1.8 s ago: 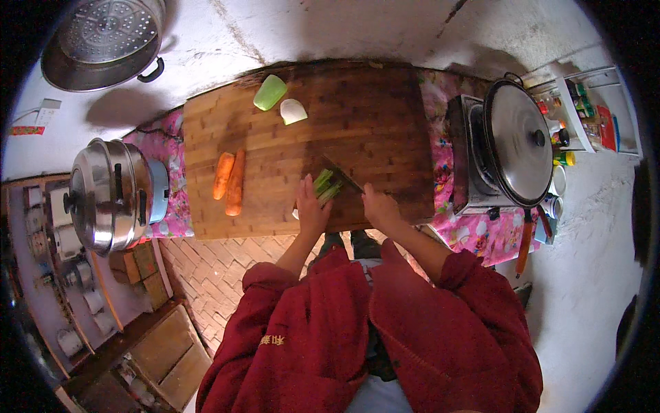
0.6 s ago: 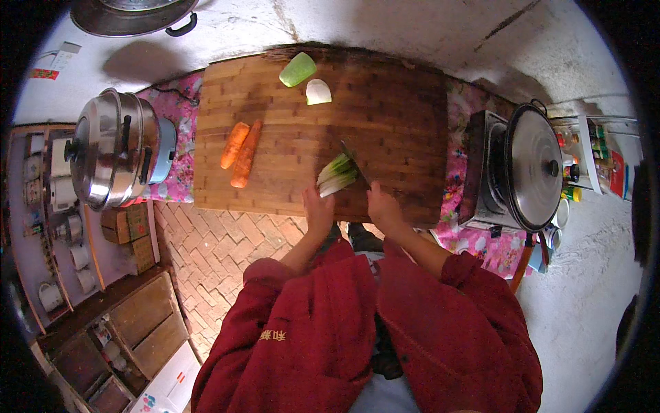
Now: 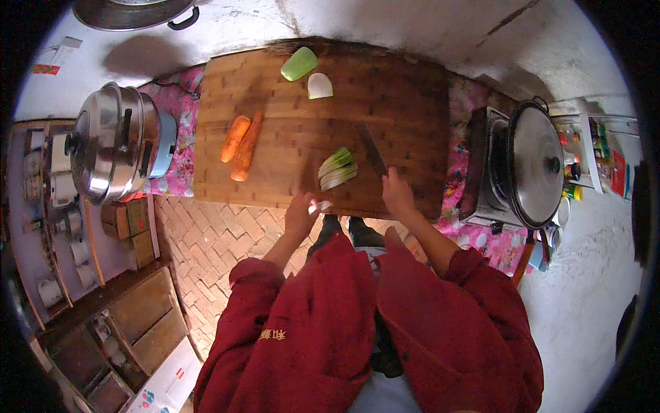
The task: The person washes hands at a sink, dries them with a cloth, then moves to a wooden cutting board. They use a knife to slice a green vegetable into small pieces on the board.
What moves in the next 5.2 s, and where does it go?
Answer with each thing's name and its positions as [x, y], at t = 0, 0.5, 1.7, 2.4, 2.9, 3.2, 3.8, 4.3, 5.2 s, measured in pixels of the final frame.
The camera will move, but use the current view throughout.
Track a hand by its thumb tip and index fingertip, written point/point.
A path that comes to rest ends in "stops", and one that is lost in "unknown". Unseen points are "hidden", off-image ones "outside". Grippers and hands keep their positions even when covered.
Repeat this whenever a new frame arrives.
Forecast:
kitchen knife: [373, 151] [375, 159] [376, 158] [375, 159] [356, 167] [366, 158] [359, 162] [347, 164] [344, 164]
small pale radish slice: [320, 206] [322, 170] [330, 147] [333, 151] hidden hidden hidden hidden hidden
left hand: [320, 208]/[314, 199] [323, 172]/[322, 163] [330, 149]/[324, 141] [342, 178]/[326, 143] [340, 179]/[328, 152] [337, 180]/[323, 154] [340, 180]/[326, 155] [332, 183]/[323, 164] [332, 185]/[324, 165]
right hand: [383, 177]/[389, 172] [385, 185]/[391, 178] [383, 187]/[390, 185] [384, 188]/[390, 183] [371, 190]/[375, 183] [376, 182]/[379, 178] [372, 187]/[375, 181] [370, 199]/[370, 192] [361, 196]/[362, 186]

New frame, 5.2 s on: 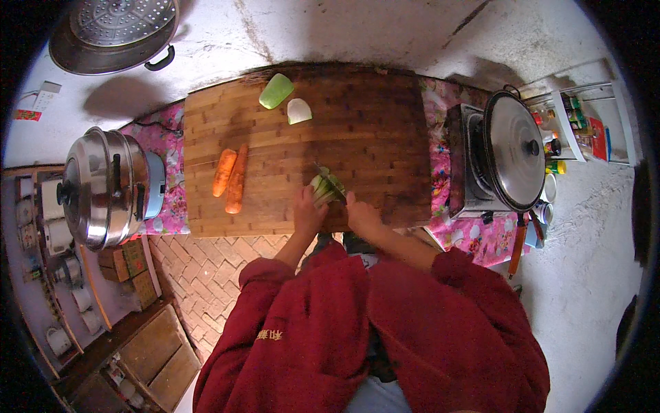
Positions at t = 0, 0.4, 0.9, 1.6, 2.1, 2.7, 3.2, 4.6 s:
kitchen knife: [332, 183] [335, 184] [327, 190] [332, 189] [334, 198] [332, 197] [342, 188] [325, 195]
bunch of green-white radish strips: [326, 188] [324, 188] [325, 185] [327, 182] [327, 182] [328, 182] [333, 173] [332, 170]
left hand: [323, 204]/[313, 186] [319, 206]/[309, 190] [320, 206]/[309, 190] [323, 205]/[310, 191] [321, 204]/[312, 193] [321, 203]/[313, 193] [323, 197]/[312, 189] [290, 198]/[287, 194]
right hand: [353, 210]/[353, 201] [357, 216]/[355, 197] [352, 220]/[350, 208] [356, 212]/[358, 204] [368, 232]/[364, 216] [362, 225]/[359, 213] [365, 213]/[368, 203] [346, 214]/[351, 211]

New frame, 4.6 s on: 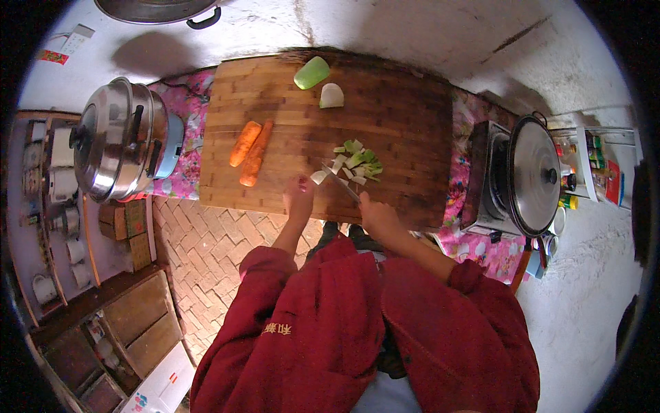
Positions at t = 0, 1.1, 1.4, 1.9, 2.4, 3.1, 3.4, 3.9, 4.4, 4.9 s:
kitchen knife: [343, 184] [341, 187] [345, 161] [359, 171] [339, 183] [343, 186] [338, 175] stops
bunch of green-white radish strips: [351, 163] [351, 163] [357, 153] stops
white radish chunk: [331, 96] [329, 101] [302, 160] [338, 188] stops
left hand: [307, 182]/[305, 177] [328, 99]/[324, 83] [308, 167]/[301, 151] [339, 201]/[342, 179] [328, 200]/[332, 185] stops
right hand: [362, 207]/[367, 205] [363, 210]/[365, 204] [368, 181]/[372, 173] [376, 196]/[380, 191] [369, 213]/[366, 199] [374, 214]/[371, 202] [365, 201]/[362, 192] stops

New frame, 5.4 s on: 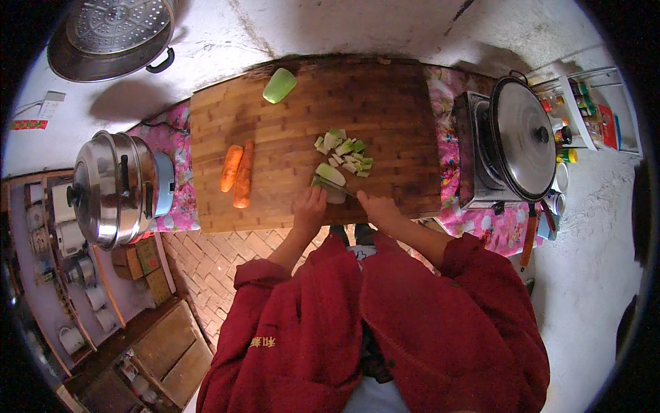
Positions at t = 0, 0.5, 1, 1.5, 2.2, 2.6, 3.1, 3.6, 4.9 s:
kitchen knife: [335, 186] [320, 183] [327, 189] [328, 189] [329, 191] [331, 185] [326, 198] [334, 184] [331, 183]
right hand: [368, 208]/[362, 198] [353, 204]/[348, 193] [361, 211]/[356, 199] [363, 212]/[353, 192] [362, 211]/[358, 201] [360, 201]/[355, 188] [354, 214]/[349, 201] [359, 203]/[357, 192] [359, 209]/[354, 193]

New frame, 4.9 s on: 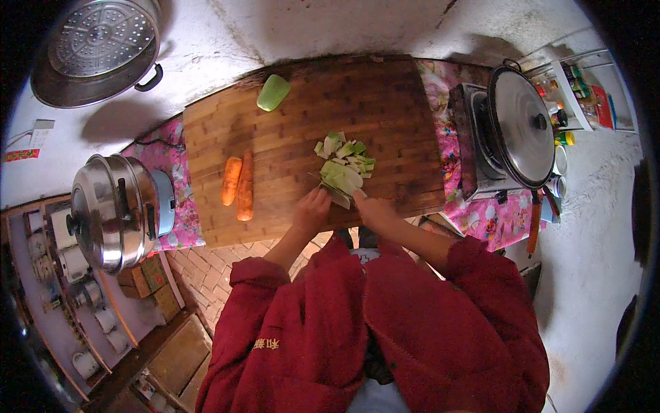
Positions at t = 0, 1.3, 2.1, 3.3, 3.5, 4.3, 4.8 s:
kitchen knife: [333, 187] [335, 190] [332, 197] [325, 199] [327, 193] [327, 198] [329, 201]
white radish chunk: [336, 193] [336, 194] [329, 205] stops
left hand: [328, 208]/[328, 200] [322, 209]/[324, 200] [318, 215]/[321, 203] [321, 217]/[320, 209] stops
right hand: [364, 211]/[358, 195] [368, 218]/[360, 199] [359, 215]/[354, 199] [360, 219]/[353, 204] [359, 215]/[352, 198] [360, 219]/[354, 206] [355, 220]/[352, 208]

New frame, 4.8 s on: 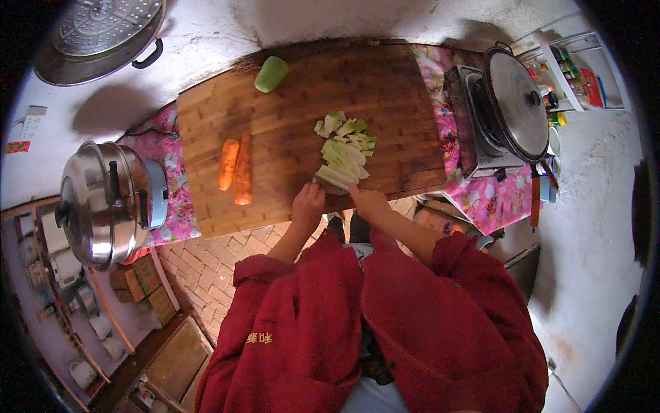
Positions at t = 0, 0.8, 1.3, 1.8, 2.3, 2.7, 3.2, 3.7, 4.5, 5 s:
right hand: [358, 202]/[354, 190] [357, 199]/[354, 188] [361, 204]/[354, 188] [367, 210]/[362, 198] [368, 202]/[363, 187] [366, 209]/[361, 193] [369, 204]/[366, 191] [367, 211]/[365, 199] stops

